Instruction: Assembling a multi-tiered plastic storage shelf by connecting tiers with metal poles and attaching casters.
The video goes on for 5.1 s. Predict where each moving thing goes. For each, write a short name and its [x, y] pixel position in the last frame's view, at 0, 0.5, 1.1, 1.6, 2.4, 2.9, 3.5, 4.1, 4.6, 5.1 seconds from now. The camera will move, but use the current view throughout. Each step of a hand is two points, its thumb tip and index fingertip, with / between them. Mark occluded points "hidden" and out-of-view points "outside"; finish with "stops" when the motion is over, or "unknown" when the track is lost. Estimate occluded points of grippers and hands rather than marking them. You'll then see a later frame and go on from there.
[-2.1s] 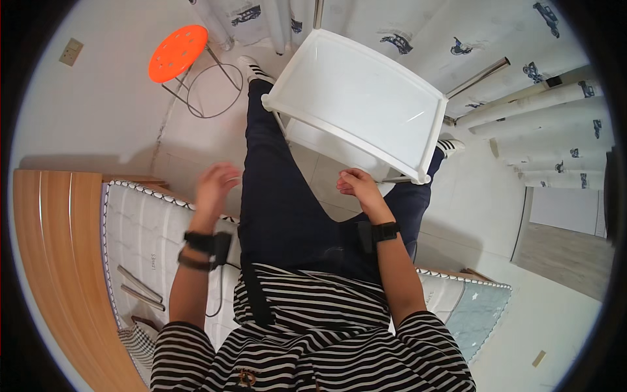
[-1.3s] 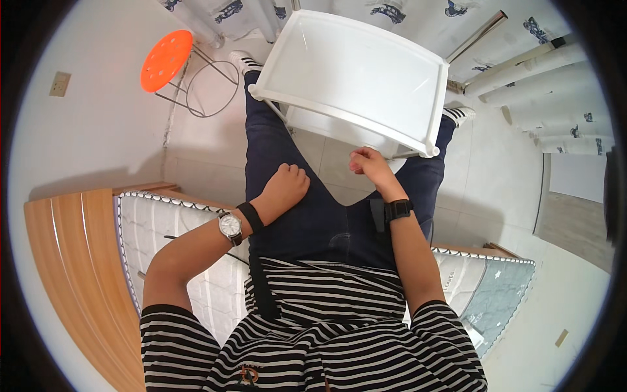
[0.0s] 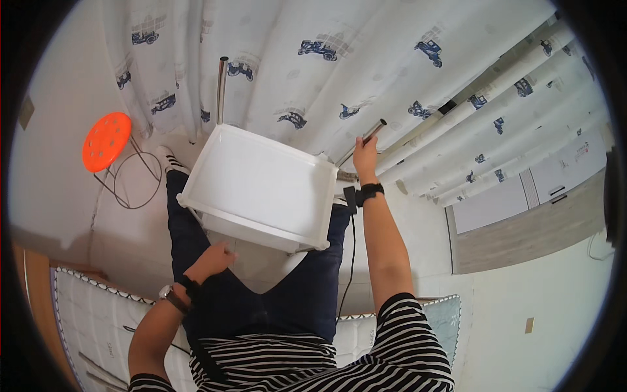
white plastic tiered shelf: [263, 188] [273, 186] [267, 187] [273, 186] [277, 188] [281, 188] [280, 189] [276, 190] stops
shiny metal pole: [362, 143] [371, 210] [337, 245] [331, 248] [332, 248] [340, 249] [339, 250] [329, 251] stops
shiny metal pole: [221, 90] [309, 87] [344, 113] [350, 116] [362, 130] [365, 130] [366, 132] [364, 134] stops
left hand: [232, 262]/[230, 250] [221, 186]/[220, 177] [267, 254]/[277, 234] [267, 249]/[277, 236] [260, 248]/[266, 241] [271, 249]/[271, 243] [267, 249]/[269, 243] [257, 247]/[263, 241] stops
right hand: [357, 139]/[367, 135] [360, 204]/[366, 210] [311, 235]/[313, 246] [315, 236]/[312, 248] [308, 236]/[309, 249] [316, 237]/[321, 253] [316, 237]/[318, 253] [311, 238]/[313, 250] [305, 238]/[305, 250] [312, 236]/[314, 247]

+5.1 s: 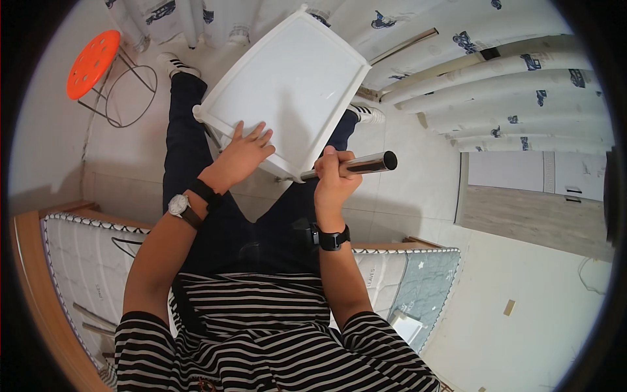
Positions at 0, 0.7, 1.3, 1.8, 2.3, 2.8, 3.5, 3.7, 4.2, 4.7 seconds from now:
white plastic tiered shelf: [285, 92] [287, 93] [286, 95] [288, 95] [292, 98] [294, 98] [295, 97] [298, 94] [299, 93] [302, 90]
shiny metal pole: [350, 168] [354, 168] [355, 168] [358, 162] [364, 166] [367, 166] [362, 175] [358, 174] [353, 176] [354, 171]
left hand: [257, 156]/[266, 149] [261, 155]/[267, 150] [262, 157]/[268, 150] [264, 159]/[271, 151] [271, 161]/[276, 153] [275, 159]/[280, 153] [271, 163]/[279, 157] [269, 162]/[276, 155] [268, 161]/[275, 153] [275, 151]/[301, 138]
right hand: [327, 150]/[329, 164] [333, 150]/[333, 167] [333, 148]/[335, 166] [336, 145]/[335, 160] [343, 148]/[342, 163] [345, 148]/[344, 163] [342, 156]/[342, 170] [337, 155]/[336, 167] [332, 158]/[333, 171] [328, 157]/[329, 172]

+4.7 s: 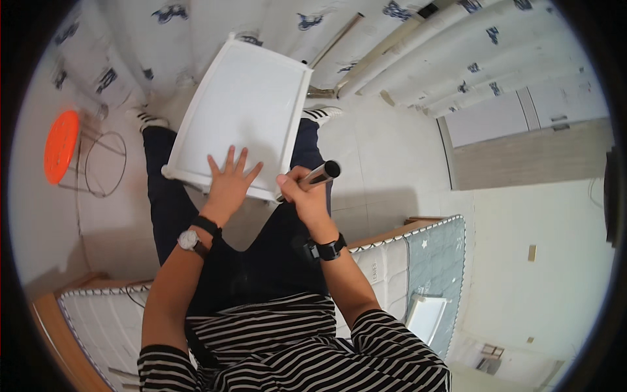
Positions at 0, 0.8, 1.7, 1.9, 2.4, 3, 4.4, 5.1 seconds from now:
white plastic tiered shelf: [243, 120] [253, 115] [246, 118] [238, 114] [222, 117] [228, 112] [228, 112] [235, 113]
shiny metal pole: [311, 181] [274, 188] [235, 197] [211, 204] [161, 230] [178, 228] [165, 238] [201, 206]
shiny metal pole: [336, 40] [341, 40] [336, 40] [330, 43] [308, 48] [296, 38] [305, 37] [334, 45]
left hand: [241, 183]/[261, 163] [231, 182]/[249, 164] [195, 177]/[204, 184] [190, 179]/[191, 185] [181, 179]/[177, 170] [172, 185]/[172, 179] [180, 182]/[173, 169] [201, 204]/[195, 176]
right hand: [281, 176]/[288, 190] [263, 182]/[277, 194] [235, 196]/[242, 192] [213, 206]/[221, 191] [296, 121]/[306, 111] [295, 92]/[303, 79] [295, 89]/[300, 84] [243, 220]/[243, 172]

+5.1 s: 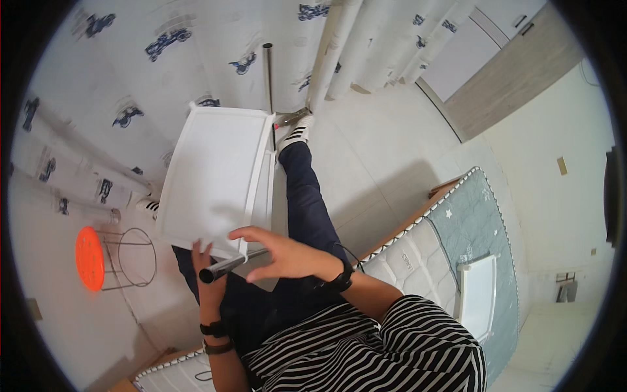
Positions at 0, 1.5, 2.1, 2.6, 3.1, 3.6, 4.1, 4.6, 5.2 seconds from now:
white plastic tiered shelf: [218, 180] [216, 183] [227, 183] [231, 180] [236, 177] [238, 177] [232, 173] [228, 173] [225, 181]
shiny metal pole: [223, 268] [259, 247] [293, 228] [296, 228] [311, 213] [315, 211] [295, 215] stops
shiny metal pole: [268, 78] [259, 83] [260, 79] [268, 73] [267, 71] [271, 69] [274, 67] [271, 66] [263, 76]
left hand: [224, 266]/[209, 246] [259, 253]/[257, 245] [275, 243]/[278, 230] [196, 248]/[182, 240] [207, 244]/[198, 237] [209, 243]/[200, 236] [200, 236]/[191, 229] [197, 233]/[190, 227] [223, 235]/[214, 235]
right hand: [249, 273]/[234, 236] [237, 251]/[247, 254] [271, 226]/[279, 234] [272, 226]/[283, 236] [290, 209]/[298, 219] [294, 208]/[303, 219] [271, 212]/[287, 223] [266, 210]/[284, 221] [269, 210]/[283, 221]

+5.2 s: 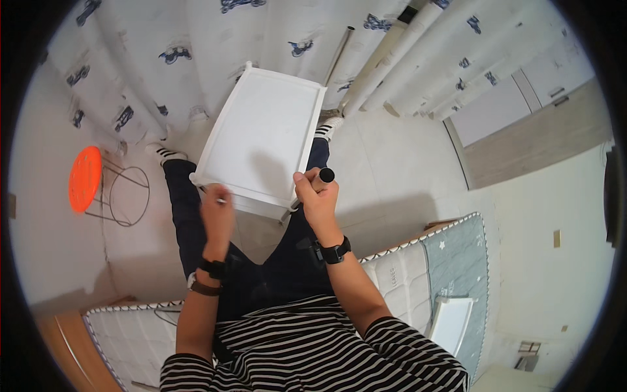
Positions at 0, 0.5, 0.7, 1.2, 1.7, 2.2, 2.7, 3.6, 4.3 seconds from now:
white plastic tiered shelf: [262, 137] [255, 143] [252, 144] [247, 144] [246, 145] [246, 148] [246, 150] [235, 152] [235, 152]
shiny metal pole: [313, 187] [290, 193] [288, 192] [289, 192] [293, 198] [294, 195] [294, 194] [178, 230] [164, 372]
shiny metal pole: [337, 57] [322, 59] [316, 58] [306, 57] [304, 58] [301, 59] [302, 62] [290, 63] [290, 63]
left hand: [233, 192]/[224, 190] [284, 197]/[279, 197] [283, 197]/[282, 193] [285, 198]/[284, 193] [284, 199]/[277, 198] [285, 200]/[271, 201] [284, 201]/[270, 201] [240, 248]/[236, 240] [162, 374]/[160, 377]
right hand: [293, 177]/[302, 192] [304, 166]/[309, 187] [302, 170]/[309, 186] [300, 180]/[315, 188] [308, 173]/[313, 180] [310, 169]/[317, 184] [306, 189]/[322, 193] [249, 174]/[241, 175] [231, 226]/[229, 231]

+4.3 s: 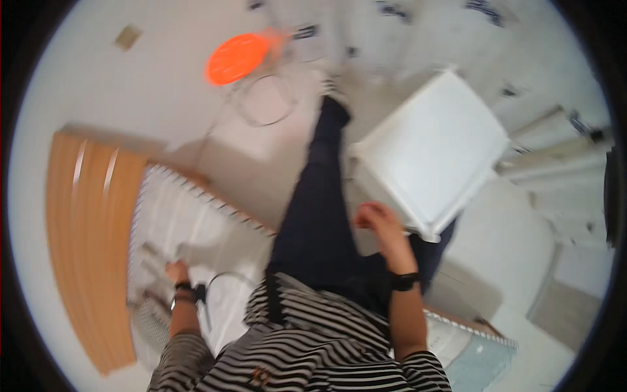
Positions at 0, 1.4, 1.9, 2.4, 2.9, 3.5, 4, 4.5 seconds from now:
white plastic tiered shelf: [431, 152] [431, 140] [433, 116] [446, 127] [426, 133] [415, 135] [415, 135] [410, 132]
shiny metal pole: [180, 263] hidden hidden hidden hidden [161, 275] stops
shiny metal pole: [536, 121] [534, 123] [537, 155] [532, 196] [494, 246] [468, 239] [468, 243] [519, 214]
left hand: [175, 261]/[171, 261] [385, 203]/[387, 199] [344, 102]/[350, 105] [380, 150]/[378, 143] [394, 161]/[384, 153] [409, 188]/[403, 179] [412, 187]/[405, 179] [403, 183]/[390, 178]
right hand: [364, 206]/[357, 206] [532, 113]/[535, 121] [532, 143]/[531, 155] [508, 171]/[507, 188] [441, 203]/[440, 213] [439, 205]/[440, 224] [454, 215]/[453, 214] [526, 211]/[539, 183]

